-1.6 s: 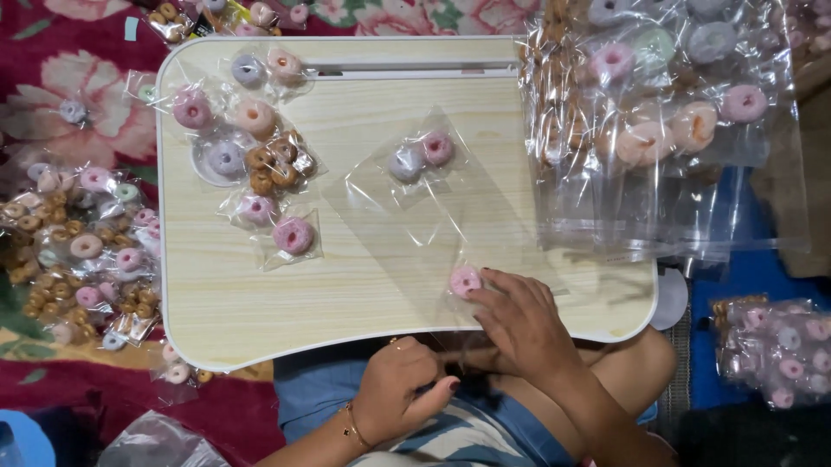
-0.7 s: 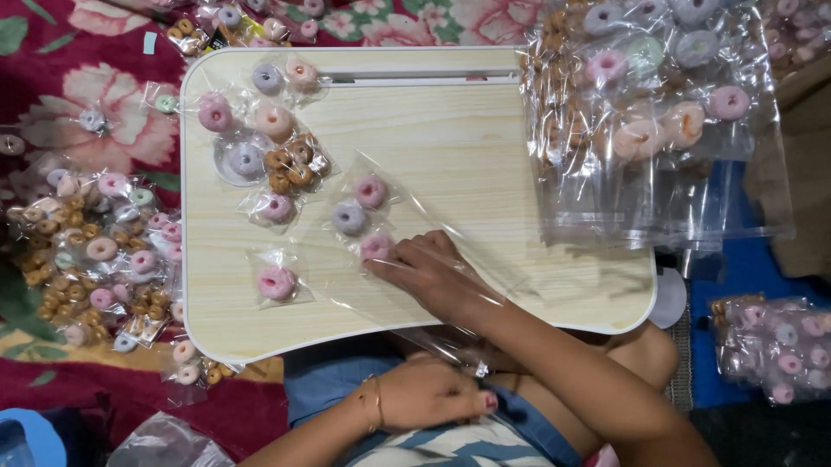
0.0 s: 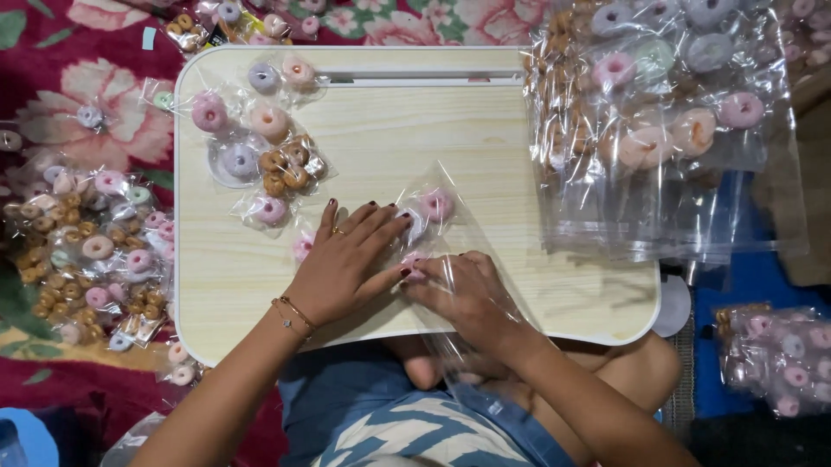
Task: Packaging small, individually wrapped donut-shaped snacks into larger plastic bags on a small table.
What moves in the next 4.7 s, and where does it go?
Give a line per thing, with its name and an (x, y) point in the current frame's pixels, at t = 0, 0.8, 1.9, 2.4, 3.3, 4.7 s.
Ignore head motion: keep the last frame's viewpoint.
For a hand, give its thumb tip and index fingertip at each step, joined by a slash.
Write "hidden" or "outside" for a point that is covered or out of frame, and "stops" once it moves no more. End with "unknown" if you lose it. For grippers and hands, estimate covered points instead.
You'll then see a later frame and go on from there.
large clear plastic bag: (454, 285) (489, 268) (485, 262) (475, 261) (479, 243) (461, 233)
wrapped small pink donut: (413, 267) (478, 264) hidden hidden hidden (383, 202)
wrapped mauve-pink donut: (438, 205) (453, 174) stops
wrapped small lavender donut: (413, 223) (438, 215) (445, 220) (442, 220) hidden (422, 178)
left hand: (410, 272)/(408, 219) (434, 260)/(450, 214) (427, 244)/(445, 211) (430, 244)/(443, 208) (461, 225)/(472, 186) (254, 226)/(214, 196)
right hand: (421, 301)/(408, 290) (469, 288)/(454, 278) (440, 290)/(433, 279) (438, 285)/(426, 273) (464, 271)/(474, 226) (537, 342)/(529, 332)

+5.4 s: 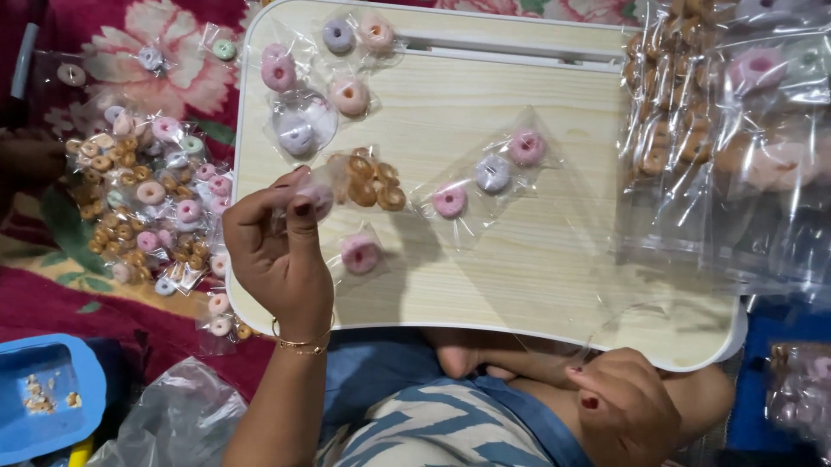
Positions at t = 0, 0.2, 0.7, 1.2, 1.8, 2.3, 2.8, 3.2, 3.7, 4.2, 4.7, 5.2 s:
large clear plastic bag: (532, 233) (532, 233) (532, 233) (532, 233) (532, 233) (532, 233) (532, 233) (532, 233) (532, 233) (532, 233) (532, 233) (528, 212)
wrapped pale pink donut: (313, 200) (395, 226) (292, 222) (526, 315) (690, 322) (690, 322) (690, 322) (690, 322) (664, 325) (622, 365) (604, 349) (565, 325)
packet of brown mini donuts: (353, 175) (414, 224) (436, 278) (343, 180) stops
packet of four brown mini donuts: (378, 183) (378, 149) stops
left hand: (298, 202)/(286, 194) (377, 222)/(370, 214) (254, 218)/(247, 214) (515, 337)/(507, 266) (494, 295)/(509, 241) (455, 212)/(435, 165) (385, 188)/(302, 110) (373, 185)/(269, 132) (530, 334)/(531, 272) (518, 310)/(535, 284) (521, 314)/(510, 311) (536, 324)/(524, 321)
right hand: (588, 395)/(575, 374) (541, 350)/(550, 312) (450, 290)/(418, 257) (552, 330)/(553, 303) (701, 355)/(730, 322) (534, 375)/(548, 330) (414, 347)/(374, 325) (531, 379)/(517, 316) (633, 334)/(671, 309) (620, 382)/(632, 370) (597, 369)/(605, 366) (586, 358)/(571, 331)

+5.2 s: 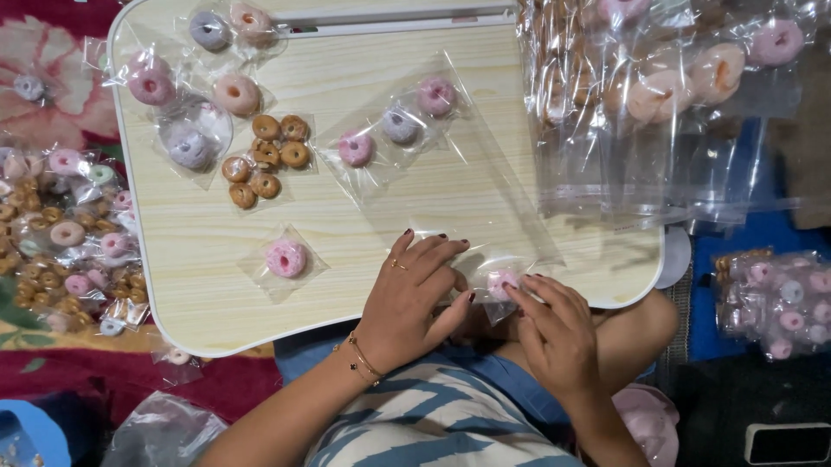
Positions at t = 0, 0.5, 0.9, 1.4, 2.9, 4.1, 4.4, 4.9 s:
large clear plastic bag: (441, 179) (422, 173) (420, 172) (417, 169) (423, 173) (432, 182) stops
wrapped pale pink donut: (504, 284) (486, 255) (483, 245) (461, 212) (463, 144) stops
wrapped speckled bright pink donut: (286, 258) (286, 258) (286, 258) (286, 258) (286, 258) (391, 300) (485, 327) (594, 291)
left hand: (468, 291)/(457, 290) (454, 277)/(444, 247) (409, 253)/(408, 201) (426, 248)/(406, 195) (426, 248)/(407, 194) (381, 317)/(379, 265) (464, 350)/(472, 296) (467, 308)/(464, 252)
right hand: (530, 312)/(510, 289) (488, 299)/(486, 265) (487, 277)/(483, 254) (459, 269)/(449, 231) (482, 284)/(480, 234) (497, 319)/(497, 298) (504, 337)/(518, 296) (610, 293)/(615, 273)

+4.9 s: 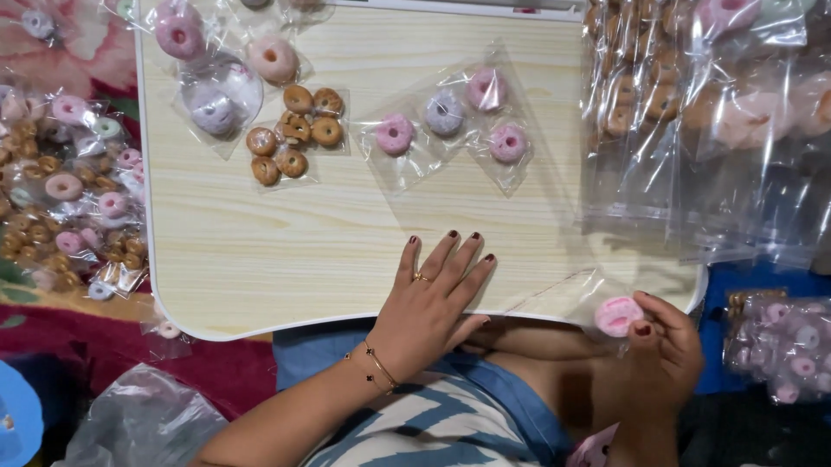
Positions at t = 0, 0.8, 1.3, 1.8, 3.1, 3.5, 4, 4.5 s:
large clear plastic bag: (474, 182) (474, 182) (474, 182) (468, 179) (494, 187) stops
wrapped speckled bright pink donut: (618, 315) (599, 315) (596, 318) (583, 328) (498, 268) (487, 261) (474, 254) (462, 247)
left hand: (488, 319)/(493, 259) (484, 303)/(476, 293) (492, 306)/(476, 304) (487, 305)/(475, 307) (504, 314)/(499, 305) (509, 317)/(503, 314) (514, 317)/(508, 315) (518, 316)/(512, 315)
right hand: (639, 320)/(644, 299) (620, 317)/(621, 295) (616, 321)/(618, 299) (605, 326)/(599, 306) (493, 308)/(496, 270) (468, 279)/(474, 225) (474, 260)/(480, 199) (453, 247)/(482, 185)

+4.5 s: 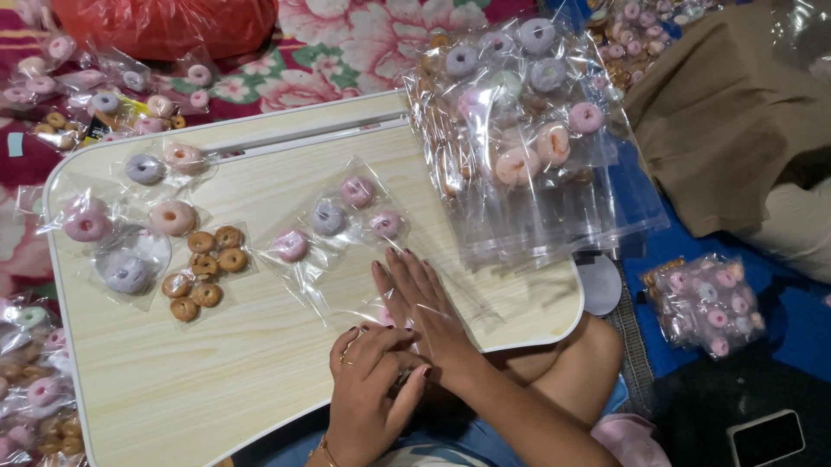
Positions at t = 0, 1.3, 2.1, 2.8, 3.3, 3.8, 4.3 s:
large clear plastic bag: (377, 262) (370, 265) (373, 261) (386, 273) (390, 271) (388, 277) (390, 268)
wrapped pale pink donut: (386, 224) (377, 219) (378, 228) (372, 258) stops
wrapped speckled bright pink donut: (387, 315) (387, 315) (387, 315) (406, 343) (413, 342) (390, 278) (375, 238)
left hand: (422, 366)/(419, 367) (353, 319)/(321, 271) (352, 320)/(326, 272) (348, 314)/(330, 271) (352, 321)/(328, 270) (368, 335)/(326, 269) (384, 351)/(357, 286)
right hand: (367, 324)/(373, 266) (352, 288)/(365, 235) (368, 301)/(369, 253) (389, 328)/(396, 292) (413, 365)/(400, 321) (392, 301)/(377, 274) (367, 303)/(356, 259)

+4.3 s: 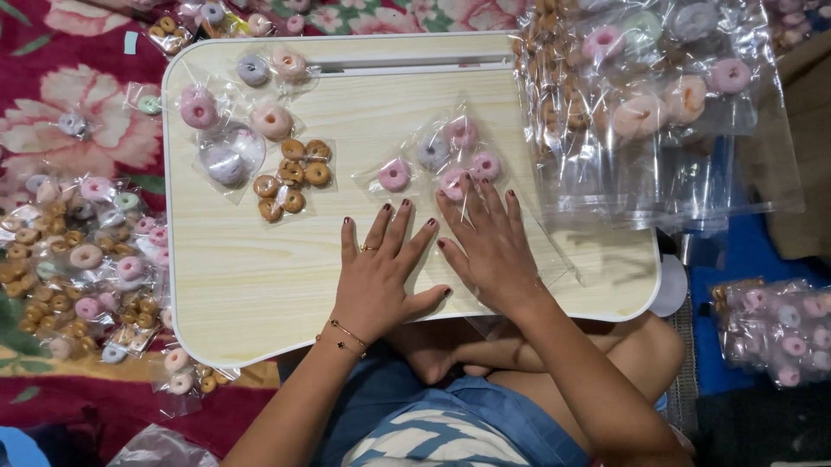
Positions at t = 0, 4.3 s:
left hand: (448, 291)/(433, 223) (235, 179)/(194, 168)
right hand: (440, 241)/(437, 196) (659, 310)/(664, 281)

